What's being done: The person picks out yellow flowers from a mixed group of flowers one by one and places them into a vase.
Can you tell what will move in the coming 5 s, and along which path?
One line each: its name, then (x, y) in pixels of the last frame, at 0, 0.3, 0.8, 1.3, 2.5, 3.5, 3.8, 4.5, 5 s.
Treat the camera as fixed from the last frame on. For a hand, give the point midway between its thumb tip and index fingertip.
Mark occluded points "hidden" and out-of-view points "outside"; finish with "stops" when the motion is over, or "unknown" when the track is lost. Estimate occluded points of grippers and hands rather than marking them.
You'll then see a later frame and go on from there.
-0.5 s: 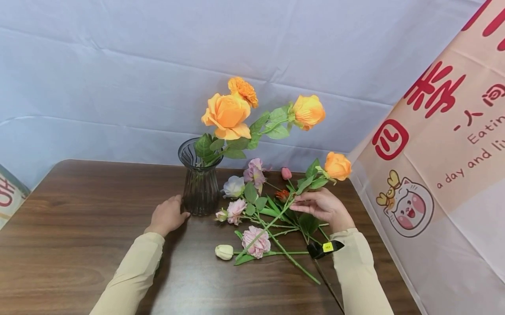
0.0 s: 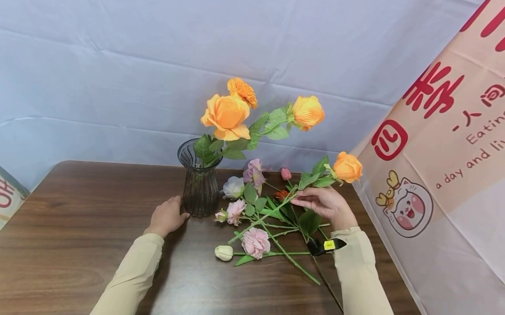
orange rose with stem: (346, 168) (347, 168) (346, 167) (345, 165) (350, 152) (356, 146) (360, 144) (359, 140) (358, 133)
right hand: (306, 192) (306, 190) (304, 182) (301, 175) (304, 154) (304, 149) (306, 147) (301, 141) (298, 136)

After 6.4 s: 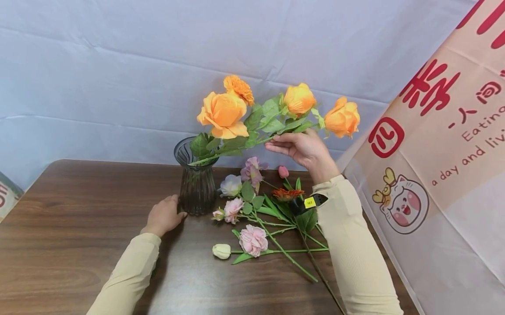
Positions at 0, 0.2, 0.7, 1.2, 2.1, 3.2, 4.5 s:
orange rose with stem: (341, 118) (341, 117) (339, 116) (334, 116) (323, 117) (306, 116) (285, 117)
right hand: (280, 137) (279, 135) (277, 134) (274, 133) (263, 136) (251, 141) (237, 138)

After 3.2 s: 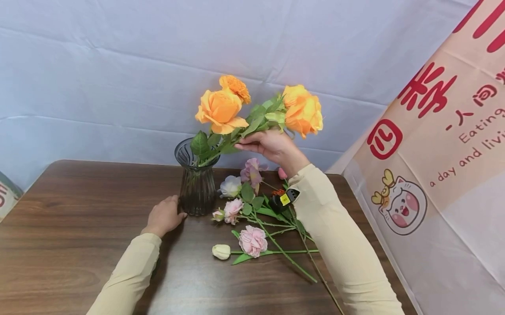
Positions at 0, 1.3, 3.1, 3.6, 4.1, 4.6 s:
orange rose with stem: (303, 116) (282, 116) (264, 130) (264, 130) (258, 133) (258, 133)
right hand: (248, 140) (235, 137) (227, 152) (231, 155) (241, 160) (251, 165)

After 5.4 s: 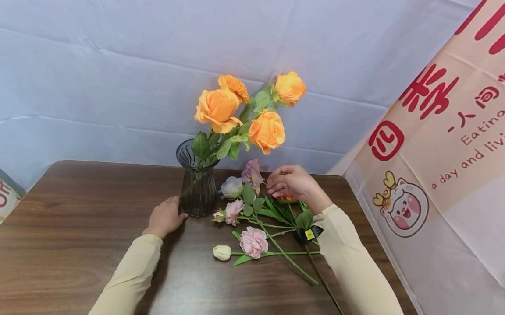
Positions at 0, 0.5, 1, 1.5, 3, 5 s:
right hand: (274, 179) (285, 192) (295, 203) (301, 211) (309, 241) (310, 239)

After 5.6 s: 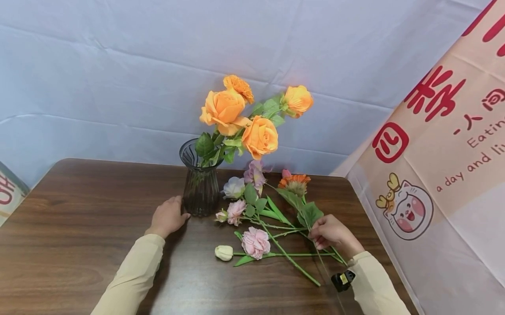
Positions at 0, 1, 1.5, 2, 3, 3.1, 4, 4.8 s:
dark orange sunflower with stem: (295, 186) (302, 175) (315, 175) (320, 177) (326, 175) (327, 175) (331, 175) (332, 176)
right hand: (315, 236) (311, 226) (310, 222) (309, 221) (303, 213) (303, 211) (300, 205) (299, 200)

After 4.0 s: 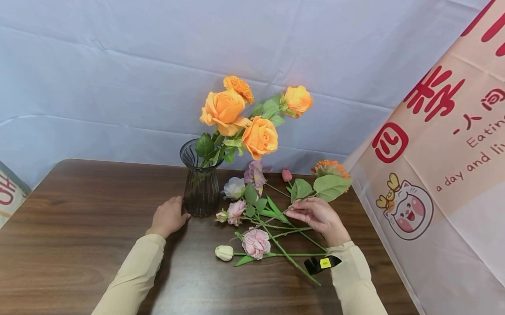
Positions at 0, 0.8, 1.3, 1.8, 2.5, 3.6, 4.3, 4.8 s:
dark orange sunflower with stem: (331, 175) (332, 175) (334, 170) (333, 168) (335, 160) (342, 138) (345, 132) (344, 125)
right hand: (300, 205) (299, 200) (301, 197) (299, 194) (298, 181) (298, 157) (293, 150) (287, 146)

